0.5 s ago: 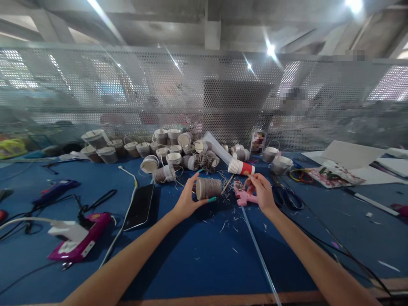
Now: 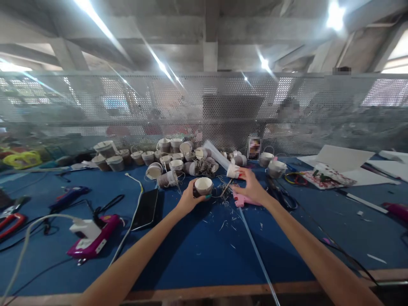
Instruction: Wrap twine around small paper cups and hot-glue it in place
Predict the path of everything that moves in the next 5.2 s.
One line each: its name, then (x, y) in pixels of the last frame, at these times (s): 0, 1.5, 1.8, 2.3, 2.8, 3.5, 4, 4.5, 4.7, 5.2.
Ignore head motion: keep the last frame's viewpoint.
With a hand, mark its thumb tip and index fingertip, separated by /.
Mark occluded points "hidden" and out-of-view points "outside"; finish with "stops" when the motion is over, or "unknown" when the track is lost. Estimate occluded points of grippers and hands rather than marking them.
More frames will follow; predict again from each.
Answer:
twine-wrapped paper cup: (203, 188) (176, 166) stops
twine-wrapped paper cup: hidden (228, 161) (212, 176) (206, 184) stops
stack of red and white paper cups: (236, 172) (237, 170) (237, 170) (232, 170) (238, 172) (233, 169) (247, 165) (247, 160) stops
pink hot glue gun: (242, 200) (242, 200) (242, 200) (242, 200) (249, 205) stops
sheer white mesh fabric: (217, 155) (217, 155) (217, 155) (217, 155) (217, 155) (217, 155) (217, 155) (217, 155) (217, 155) (228, 151)
left hand: (205, 196)/(199, 180) (186, 173)/(185, 173) (192, 183)/(190, 162) (193, 181)/(196, 175) (176, 170)/(181, 168) (185, 176)/(175, 177) (175, 161)/(176, 166) (174, 160)/(174, 152) (213, 159)/(217, 154) (222, 150)/(224, 153)
right hand: (233, 185)/(237, 170) (225, 160)/(235, 153) (208, 179)/(215, 165) (232, 193)/(229, 176) (265, 218)/(258, 212) (235, 179)/(232, 165) (245, 167)/(254, 155) (248, 174)/(256, 174) (238, 186)/(242, 183) (234, 208)/(232, 193)

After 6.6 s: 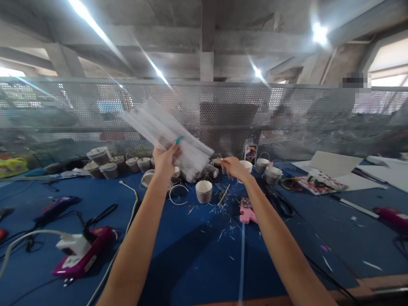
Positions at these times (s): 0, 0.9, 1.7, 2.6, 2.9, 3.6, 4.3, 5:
pink hot glue gun: (247, 213) (247, 213) (247, 213) (247, 213) (247, 213) (247, 213) (247, 214) (249, 199)
sheer white mesh fabric: (169, 138) (158, 138) (180, 148) (201, 162) (200, 161) (197, 159) (192, 159) (193, 164)
left hand: (179, 142)/(168, 135) (165, 136)/(162, 133) (184, 148)/(186, 143) (203, 166)/(201, 165) unknown

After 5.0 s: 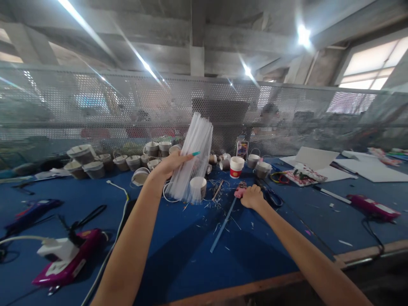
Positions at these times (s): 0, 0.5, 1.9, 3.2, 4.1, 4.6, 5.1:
sheer white mesh fabric: (192, 157) (204, 155) (206, 150) (213, 150) (209, 151) (201, 149) (193, 157)
blue-handled scissors: (269, 195) (269, 195) (269, 195) (269, 195) (269, 195) (271, 197) (253, 175)
right hand: (246, 197)/(250, 191) (210, 152)/(211, 160) (223, 148)/(222, 149) (236, 145)/(236, 147) (263, 189)/(266, 187) (267, 193)/(270, 196) (250, 183)/(249, 181)

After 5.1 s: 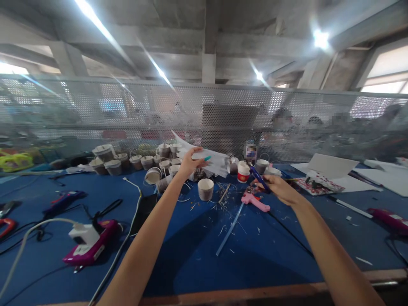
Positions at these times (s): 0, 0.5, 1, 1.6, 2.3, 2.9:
blue-handled scissors: (260, 178) (247, 179) (238, 193) (240, 190) (251, 183) (248, 182)
left hand: (207, 158)/(202, 149) (204, 157)/(201, 149) (206, 157)/(201, 151) (211, 163)/(213, 160) (217, 166)/(217, 160) (212, 160)/(209, 158)
right hand: (257, 186)/(256, 185) (249, 183)/(239, 186) (236, 191)/(230, 200) (241, 186)/(233, 197) (254, 176)/(243, 189) (254, 177)/(240, 191)

